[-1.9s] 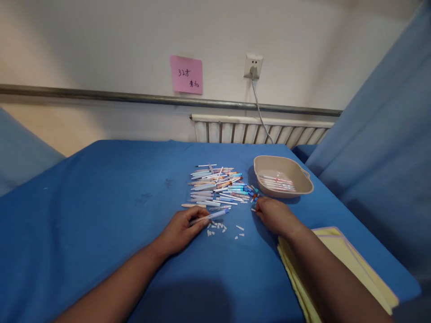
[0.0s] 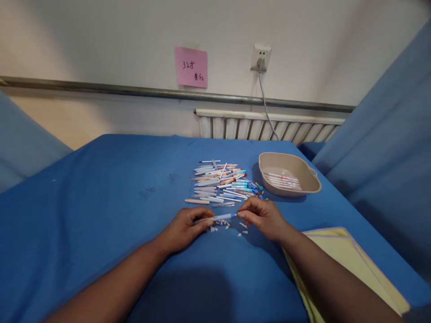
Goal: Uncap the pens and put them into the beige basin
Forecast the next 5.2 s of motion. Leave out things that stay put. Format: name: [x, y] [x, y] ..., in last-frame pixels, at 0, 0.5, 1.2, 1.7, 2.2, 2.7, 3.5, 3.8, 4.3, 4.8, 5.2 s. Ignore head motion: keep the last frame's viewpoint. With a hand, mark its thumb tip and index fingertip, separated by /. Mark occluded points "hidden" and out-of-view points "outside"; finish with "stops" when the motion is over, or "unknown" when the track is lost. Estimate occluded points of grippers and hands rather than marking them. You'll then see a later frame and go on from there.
pale blue pen: [217, 218] [217, 217] [221, 215] [217, 201] [270, 166] [281, 169] [282, 180] stops
brown pen cap: [238, 214] [239, 213] [240, 210] [233, 191] [292, 163] [298, 171] [301, 184] stops
pen with beige grip: [193, 201] [193, 201] [193, 201] [193, 201] [193, 201] [193, 201] [193, 201] [193, 201] [193, 201] [200, 208] [201, 207]
left hand: [214, 221]/[216, 224] [215, 220]/[217, 223] [218, 220]/[219, 221] [215, 207]/[218, 208] [266, 169]/[264, 169] [274, 168]/[274, 168] [264, 165]/[264, 164] [202, 191]/[202, 190] [189, 199]/[191, 198] [200, 208]/[200, 207] [200, 207]/[200, 208]
right hand: [237, 214]/[241, 216] [238, 210]/[243, 214] [241, 199]/[239, 211] [248, 188]/[236, 205] [248, 202]/[240, 209] [259, 208]/[244, 207] [278, 185]/[264, 192] [263, 188]/[258, 196] [241, 199]/[237, 201] stops

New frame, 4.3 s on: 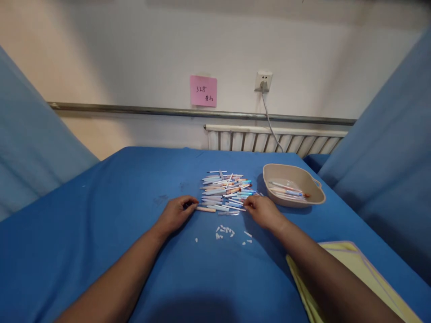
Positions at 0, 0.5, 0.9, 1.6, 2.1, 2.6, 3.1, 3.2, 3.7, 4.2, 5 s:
pen with beige grip: [205, 209] [207, 214] [208, 213] [206, 205] [205, 209] [207, 213] [219, 226] [220, 224] [219, 222] [213, 211] [202, 215]
white pen refill: hidden hidden [235, 203] [232, 206] [230, 210] [225, 212] [226, 223] [225, 223] [228, 219] [222, 203] [215, 195]
left hand: [198, 205]/[200, 205] [207, 214]/[207, 213] [208, 213]/[207, 214] [206, 206]/[208, 206] [206, 210]/[211, 208] [209, 214]/[214, 213] [222, 228]/[225, 232] [221, 226]/[224, 232] [223, 224]/[231, 223] [217, 212]/[220, 213] [210, 204]/[214, 208]
right hand: [246, 208]/[243, 209] [243, 210]/[242, 209] [246, 210]/[244, 211] [243, 211]/[238, 209] [244, 214]/[237, 213] [240, 213]/[237, 213] [230, 219]/[235, 220] [229, 220]/[233, 222] [233, 210]/[237, 215] [266, 207]/[267, 209] [244, 213]/[241, 210]

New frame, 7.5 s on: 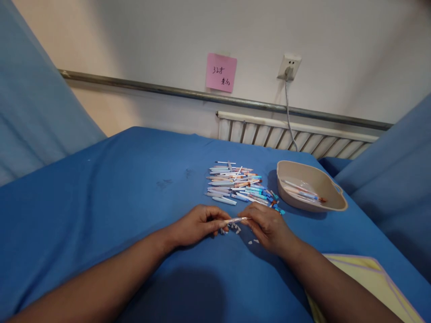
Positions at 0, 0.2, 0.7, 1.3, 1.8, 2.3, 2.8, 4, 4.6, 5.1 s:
pen with beige grip: [223, 222] [224, 223] [224, 223] [223, 222] [222, 221] [221, 220] [217, 217] [218, 216] [212, 204] [205, 210]
white pen refill: [233, 220] [233, 221] [232, 221] [233, 221] [232, 219] [233, 218] [234, 215] [234, 213] [225, 198] [223, 191]
clear printed pen barrel: [239, 219] [239, 220] [238, 221] [238, 220] [239, 219] [246, 216] [246, 214] [247, 212] [259, 203] [248, 215]
left hand: [231, 225]/[235, 226] [230, 226]/[233, 228] [229, 225]/[230, 226] [229, 227]/[230, 225] [229, 225]/[230, 224] [230, 223]/[230, 225] [227, 221]/[229, 220] [227, 219]/[231, 219] [218, 206]/[220, 205] [215, 198]/[218, 202]
right hand: [244, 222]/[237, 221] [245, 224]/[236, 220] [245, 224]/[236, 219] [246, 224]/[237, 218] [244, 223]/[237, 221] [241, 219]/[243, 218] [244, 217]/[241, 218] [245, 213]/[243, 212] [259, 197]/[261, 203] [251, 215]/[252, 216]

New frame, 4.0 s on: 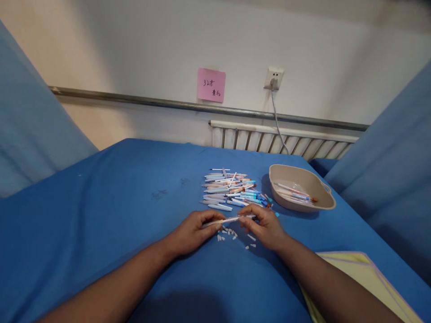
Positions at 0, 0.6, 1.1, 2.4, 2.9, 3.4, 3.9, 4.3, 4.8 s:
pen with beige grip: [214, 223] [208, 212] [202, 218] [209, 209] [213, 216] [216, 224] [215, 227] stops
white pen refill: [230, 219] [221, 205] [219, 199] [223, 199] [224, 212] hidden hidden hidden hidden
clear printed pen barrel: [242, 217] [254, 207] [244, 221] [247, 219] stops
light blue pen barrel: hidden hidden hidden [245, 202] [237, 208] [233, 219] [233, 222] [234, 222] [228, 228]
left hand: [223, 225]/[227, 225] [215, 213]/[216, 212] [211, 206]/[215, 210] [215, 209]/[214, 207] [221, 218]/[219, 217] [224, 225]/[226, 224] [226, 229]/[229, 227] [226, 230]/[229, 227] [227, 232]/[231, 230]
right hand: [241, 219]/[239, 218] [253, 202]/[257, 208] [248, 220]/[248, 221] [250, 200]/[246, 201] [246, 206]/[242, 207] [238, 218]/[235, 220] [235, 225]/[237, 227] [234, 225]/[236, 227] [234, 227]/[239, 236]

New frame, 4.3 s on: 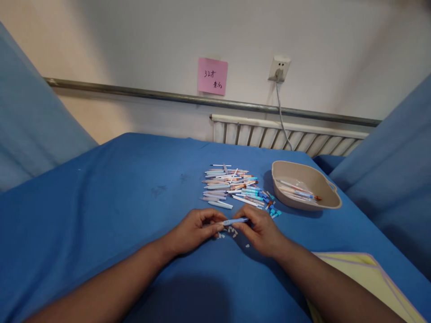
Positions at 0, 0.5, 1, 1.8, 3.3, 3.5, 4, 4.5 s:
pen with beige grip: [215, 224] [215, 227] [216, 228] [224, 226] [224, 227] [226, 229] [227, 229] [214, 229]
light blue pen barrel: [234, 221] [228, 227] [229, 227] [237, 220] [240, 217] [241, 218] [239, 219] [227, 209]
left hand: [226, 228]/[229, 225] [227, 231]/[231, 229] [227, 230]/[232, 228] [228, 228]/[231, 234] [231, 232]/[233, 233] [231, 235]/[232, 236] [232, 238]/[232, 238] [227, 220]/[224, 223]
right hand: [234, 224]/[236, 226] [234, 226]/[239, 234] [233, 228]/[236, 229] [232, 225]/[233, 226] [233, 225]/[232, 222] [231, 227]/[233, 227] [227, 232]/[236, 234] [275, 216]/[274, 220]

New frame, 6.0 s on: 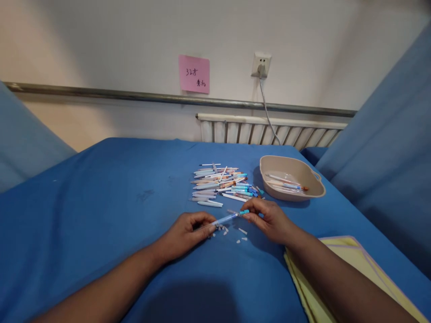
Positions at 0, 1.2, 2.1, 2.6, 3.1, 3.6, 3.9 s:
pen with beige grip: [205, 227] [207, 228] [208, 225] [205, 227] [273, 171] [283, 177] [283, 181]
light blue pen barrel: [224, 219] [227, 225] [224, 216] [218, 198] [289, 167] [293, 179] [292, 183]
turquoise pen cap: [244, 212] [241, 222] [239, 208] [225, 182] [305, 162] [304, 180] [303, 185]
left hand: [217, 229]/[219, 230] [217, 232]/[221, 233] [216, 223]/[217, 230] [216, 209]/[216, 215] [280, 173]/[273, 175] [284, 180]/[280, 178] [282, 181]/[280, 180]
right hand: [245, 215]/[243, 215] [241, 227]/[238, 225] [245, 216]/[242, 207] [240, 215]/[238, 214] stops

